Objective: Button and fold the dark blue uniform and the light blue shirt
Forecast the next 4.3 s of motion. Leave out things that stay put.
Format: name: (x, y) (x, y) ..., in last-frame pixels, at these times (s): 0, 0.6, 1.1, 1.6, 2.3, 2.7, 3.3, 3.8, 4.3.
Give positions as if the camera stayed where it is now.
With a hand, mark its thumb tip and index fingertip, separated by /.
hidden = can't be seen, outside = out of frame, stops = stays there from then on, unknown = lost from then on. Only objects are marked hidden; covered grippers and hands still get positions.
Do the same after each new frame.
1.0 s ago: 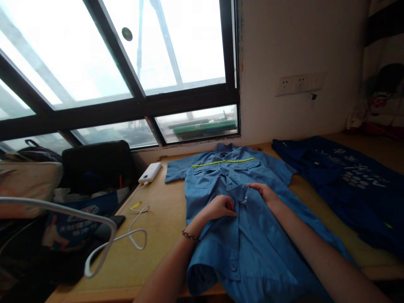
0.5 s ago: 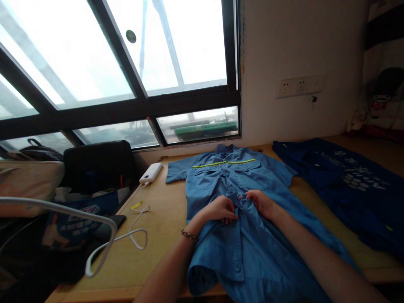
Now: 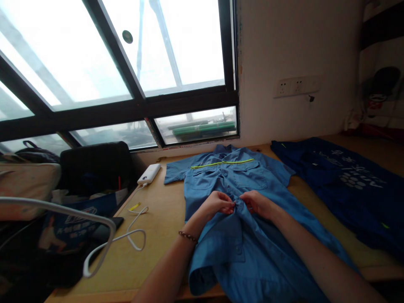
light blue button-up shirt: (241, 210) (240, 210) (241, 209) (241, 208) (242, 197) (241, 200) (238, 205) (242, 204) (242, 204)
left hand: (236, 205)/(233, 206) (236, 202)/(233, 203) (234, 202)/(231, 200) (236, 196)/(234, 193) (237, 192)/(234, 181) (239, 208)/(234, 189) (239, 214)/(242, 204) (236, 201)/(239, 196) (249, 232)/(260, 222)

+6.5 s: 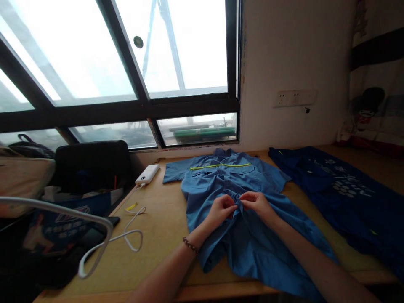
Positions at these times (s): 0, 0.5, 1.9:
right hand: (240, 202)/(239, 200) (238, 207)/(238, 205) (237, 211)/(242, 216)

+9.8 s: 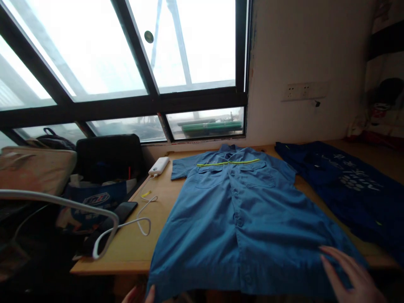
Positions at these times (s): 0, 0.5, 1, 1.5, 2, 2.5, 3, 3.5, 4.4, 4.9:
light blue button-up shirt: hidden hidden (236, 212) (236, 207) (237, 204) (234, 205) (233, 202) stops

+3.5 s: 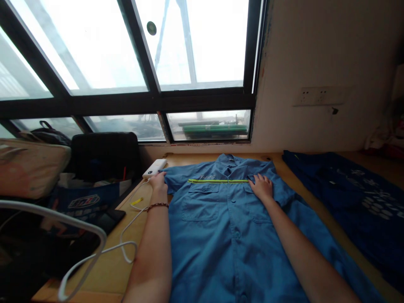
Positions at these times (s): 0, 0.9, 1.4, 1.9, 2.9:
light blue button-up shirt: (235, 221) (234, 220) (234, 219) (243, 197) (260, 236)
left hand: (169, 170)/(165, 167) (211, 179)/(208, 173) (198, 172)/(193, 169) (200, 133)/(198, 131) (176, 242)/(188, 236)
right hand: (251, 181)/(255, 177) (248, 180)/(252, 178) (266, 170)/(269, 168) (284, 123)/(285, 121) (353, 231)/(323, 207)

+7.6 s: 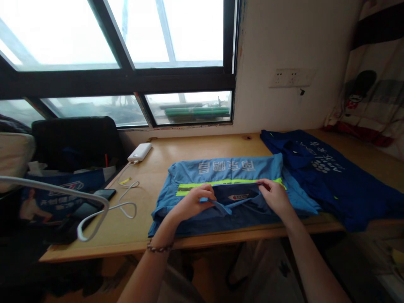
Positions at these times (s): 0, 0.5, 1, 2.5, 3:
left hand: (215, 203)/(216, 205) (201, 190)/(197, 204) (201, 211)/(200, 197) (204, 181)/(205, 181) (207, 192)/(210, 180)
right hand: (259, 185)/(254, 183) (261, 185)/(259, 179) (261, 192)/(260, 196) (261, 183)/(258, 186) (264, 188)/(262, 187)

